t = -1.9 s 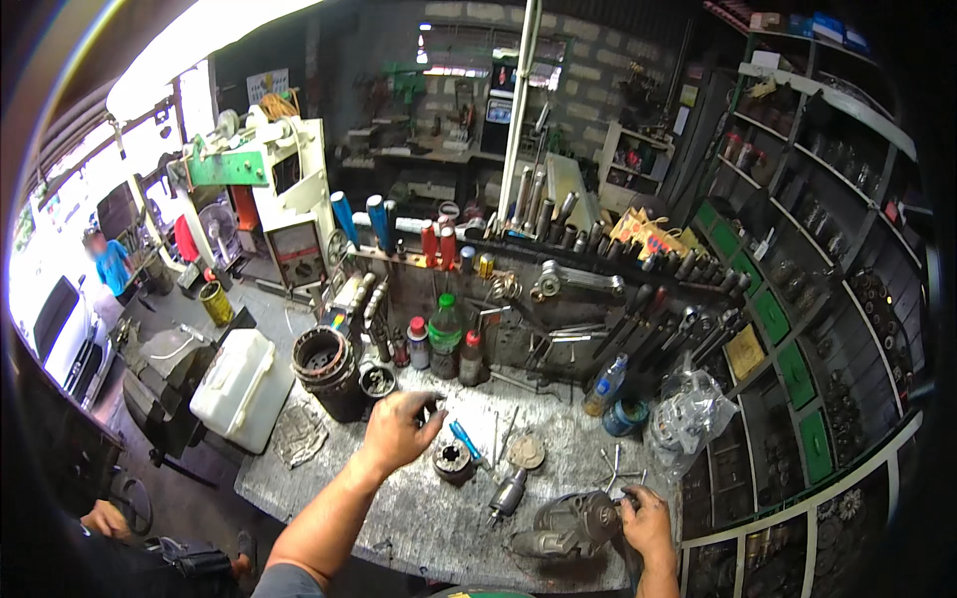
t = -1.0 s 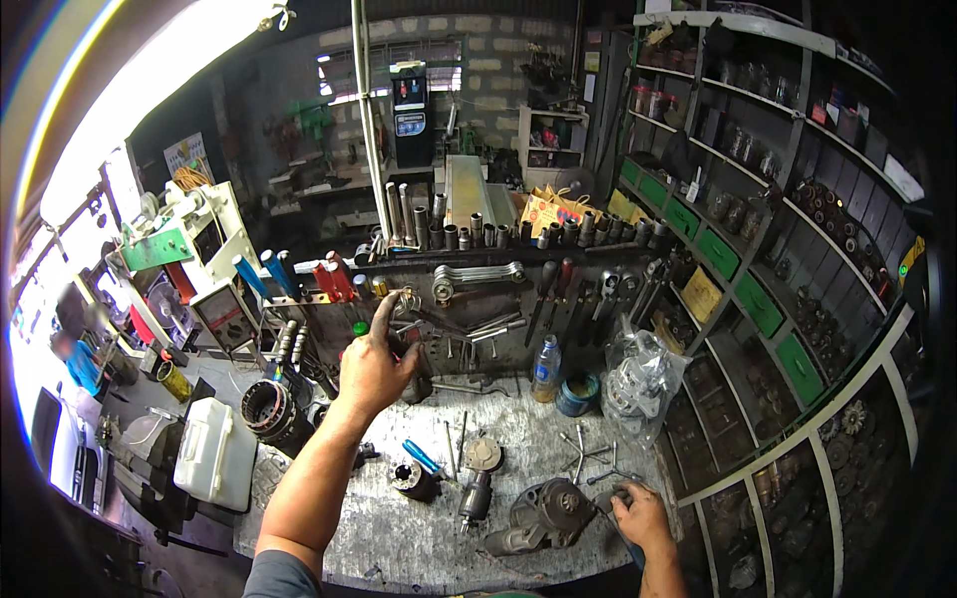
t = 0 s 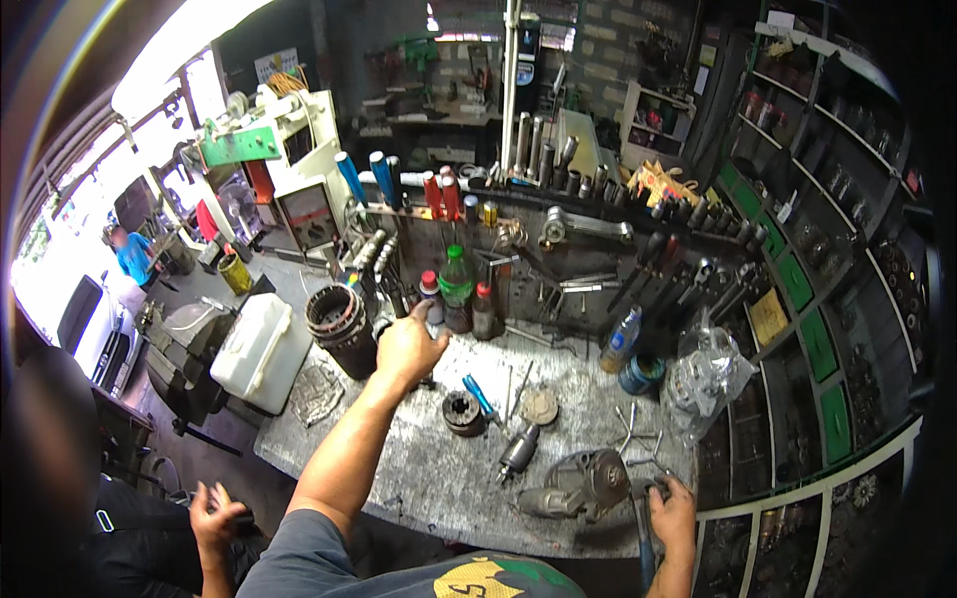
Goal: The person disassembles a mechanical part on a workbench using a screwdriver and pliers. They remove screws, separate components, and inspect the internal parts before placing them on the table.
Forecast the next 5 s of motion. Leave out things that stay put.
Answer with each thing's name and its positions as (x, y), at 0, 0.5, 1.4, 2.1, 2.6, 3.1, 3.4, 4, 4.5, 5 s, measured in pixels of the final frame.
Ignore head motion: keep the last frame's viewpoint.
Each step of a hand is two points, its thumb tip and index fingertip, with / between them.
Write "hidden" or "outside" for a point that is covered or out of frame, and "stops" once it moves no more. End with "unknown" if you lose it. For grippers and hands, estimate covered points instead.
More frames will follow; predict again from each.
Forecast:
claw hammer with blue handle: (644, 531) (639, 523) (655, 573) (638, 517) (660, 508) (660, 508) (660, 508) (660, 508) (664, 481) (671, 495)
left hand: (445, 336)/(425, 305) (442, 438)/(481, 450) (524, 510)/(513, 479) (415, 185)/(414, 164) (403, 195)/(407, 188) (436, 332)/(449, 329) (581, 505)/(588, 477) (560, 515)/(554, 481) (563, 496)/(562, 486) (562, 497)/(561, 484)
right hand: (653, 492)/(663, 481) (645, 490)/(653, 477) (621, 499)/(627, 464) (625, 533)/(641, 507) (618, 538)/(635, 513) (627, 527)/(649, 492) (590, 506)/(599, 462) (584, 490)/(586, 477) (635, 486)/(653, 471) (658, 511)/(665, 493)

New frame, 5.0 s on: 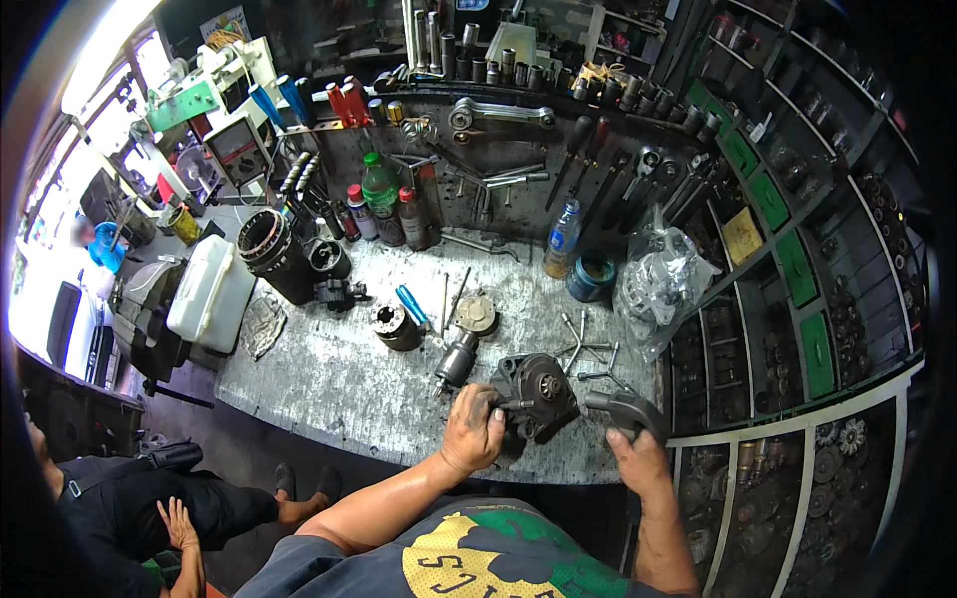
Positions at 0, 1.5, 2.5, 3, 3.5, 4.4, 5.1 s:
claw hammer with blue handle: (625, 414) (615, 426) (599, 441) (613, 467) (601, 454) stops
red-handled ratchet screwdriver: hidden hidden hidden hidden (337, 213) (346, 254) (687, 446)
left hand: (499, 412)/(496, 397) (496, 415)/(494, 397) (354, 228)/(348, 219) (349, 225)/(342, 209) (353, 235)/(334, 199) (338, 269)/(324, 263) (559, 133)/(550, 100)
right hand: (612, 432)/(620, 412) (605, 442)/(615, 414) (586, 444)/(603, 420) (582, 478)/(603, 455) (583, 465)/(602, 444) (608, 422)/(631, 392) (718, 428)/(711, 425)

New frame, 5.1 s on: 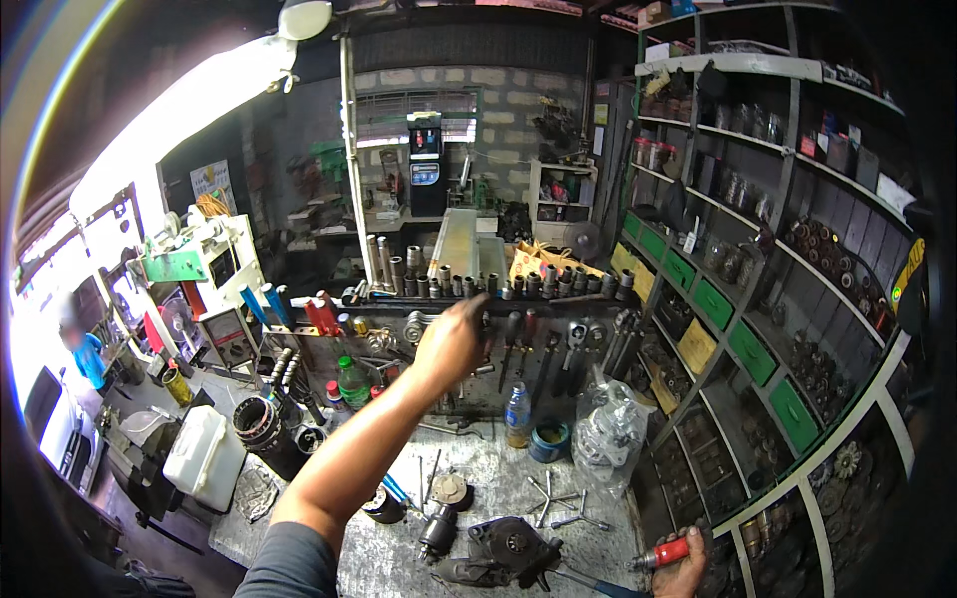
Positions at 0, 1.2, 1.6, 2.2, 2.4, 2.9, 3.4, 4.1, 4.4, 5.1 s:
red-handled ratchet screwdriver: (667, 553) (591, 556) (574, 573) (529, 563) (520, 556) (505, 564) (523, 558) (538, 550) (536, 551) (531, 555)
small steel socket: (483, 315) (528, 577) (530, 585) (497, 561) (492, 557) (479, 564) (488, 555) (499, 555) stops
left hand: (493, 333)/(483, 304) (514, 579)/(513, 570) (520, 591)/(513, 584) (483, 586)/(466, 545) (483, 583)/(469, 537) (486, 585)/(476, 533) (482, 588)/(475, 536) (491, 584)/(481, 534) (487, 577)/(479, 522) (495, 570)/(480, 529)
right hand: (693, 529)/(686, 529) (620, 540)/(642, 511) (599, 556)/(623, 526) (547, 558)/(570, 534) (535, 546)/(560, 525) (555, 579)/(538, 552) (543, 572)/(566, 531) (559, 563)/(550, 538) (539, 589)/(517, 563) (546, 558)/(540, 531)

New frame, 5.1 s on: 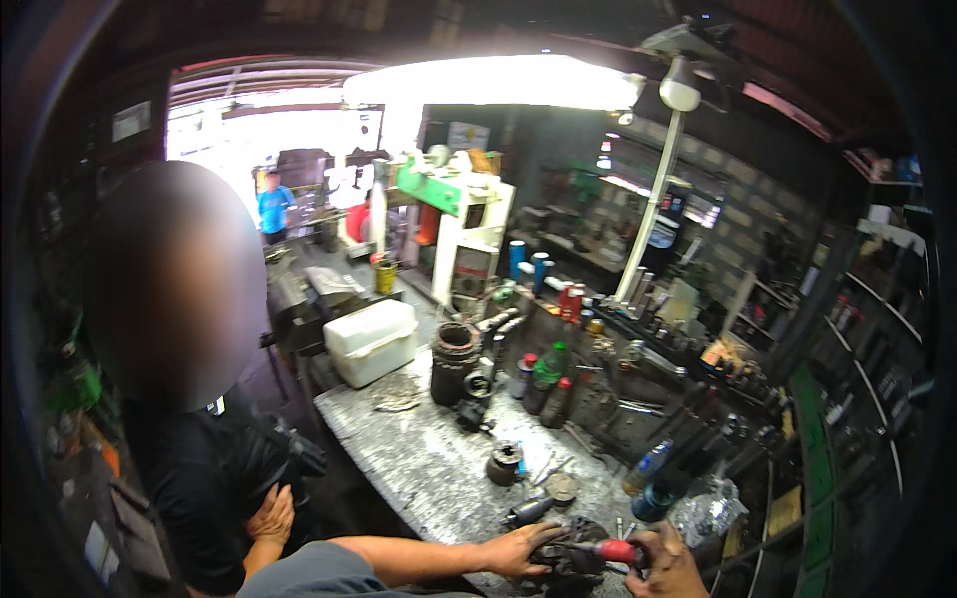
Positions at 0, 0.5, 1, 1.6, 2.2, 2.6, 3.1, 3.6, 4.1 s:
red-handled ratchet screwdriver: (616, 552) (614, 555) (621, 553) (622, 548) (624, 540) (626, 540) (628, 542) (631, 548) (645, 589)
small steel socket: (590, 543) (585, 551) (592, 550) (592, 546) (592, 539) (593, 539) (593, 539) (596, 543) (623, 568)
left hand: (545, 567)/(565, 528) (546, 556)/(553, 536) (547, 559)/(551, 536) (547, 561)/(552, 538) (544, 561)/(552, 534) (545, 563)/(556, 537) stops
right hand: (623, 561)/(638, 536) (607, 568)/(632, 535) (616, 558)/(642, 533) (617, 557)/(645, 523) (616, 557)/(647, 518) (622, 560)/(646, 521) (631, 563)/(652, 526) (625, 562)/(662, 530) (665, 593)/(664, 591)

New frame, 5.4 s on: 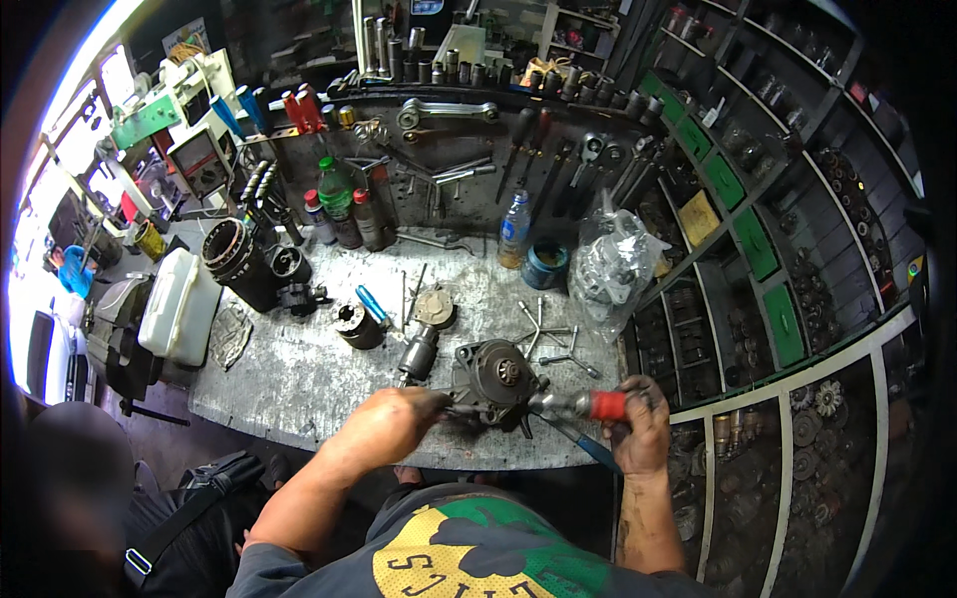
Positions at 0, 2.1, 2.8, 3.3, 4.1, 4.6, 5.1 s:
claw hammer with blue handle: (583, 443) (583, 443) (553, 416) (598, 411) (600, 412) (575, 420) hidden
red-handled ratchet screwdriver: (603, 405) (491, 312) stops
steel screwdriver bit: (464, 408) (481, 413) stops
small steel socket: (553, 404) (497, 294) (497, 294) (497, 294) (497, 294) (497, 294) (501, 323)
left hand: (439, 415)/(444, 398) (477, 424)/(475, 401) (477, 422)/(469, 404) stops
right hand: (637, 394)/(627, 388) (494, 418)/(499, 409) (546, 431)/(557, 400) (578, 437)/(576, 422) (580, 437)/(574, 422) (574, 439)/(586, 420) (517, 344)/(543, 308)

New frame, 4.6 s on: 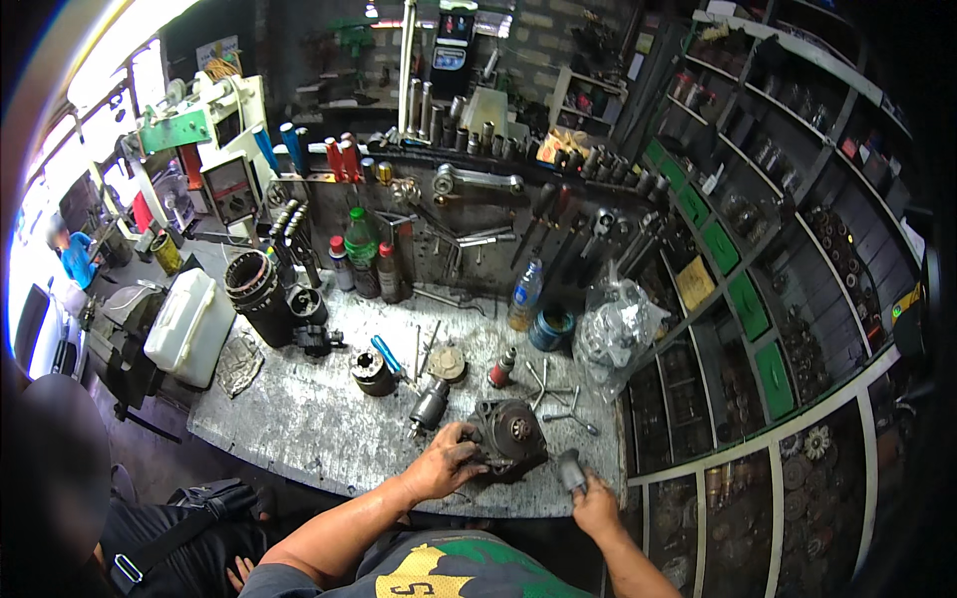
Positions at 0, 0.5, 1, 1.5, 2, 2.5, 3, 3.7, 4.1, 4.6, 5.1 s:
claw hammer with blue handle: (573, 474) hidden hidden hidden (588, 488) (588, 488) (588, 488) (588, 488) (588, 488) (588, 488) hidden
red-handled ratchet screwdriver: (501, 369) (501, 369) (538, 378) (576, 470) (537, 454) (556, 464) (521, 448) (534, 468) (543, 439) (551, 437) (551, 453)
steel screwdriver bit: (492, 462) (495, 464) (498, 466) (501, 468) (494, 462) (498, 465) (500, 452) (493, 445) (491, 440) (494, 433) (496, 462)
small steel socket: (510, 354) (515, 381) (522, 417) (532, 465) (506, 457) (518, 463) (517, 443) (508, 440) (507, 421) (516, 406) (517, 443)
left hand: (482, 471)/(477, 451) (481, 469)/(476, 450) (479, 472)/(473, 454) (481, 473)/(480, 456) (484, 474)/(481, 450) (470, 475)/(469, 416) (470, 477)/(467, 421) (468, 473)/(468, 415) (469, 474)/(470, 416) (464, 474)/(470, 415) (477, 483)/(477, 445)
right hand: (572, 490)/(583, 474) (522, 401)/(548, 368) (526, 375)/(535, 364) (590, 493)/(579, 460) (558, 454)/(569, 426) (582, 469)/(583, 444) (569, 519)/(567, 497) (544, 526)/(551, 482) (571, 479)/(595, 443) (584, 481)/(591, 449) (550, 488)/(594, 446)

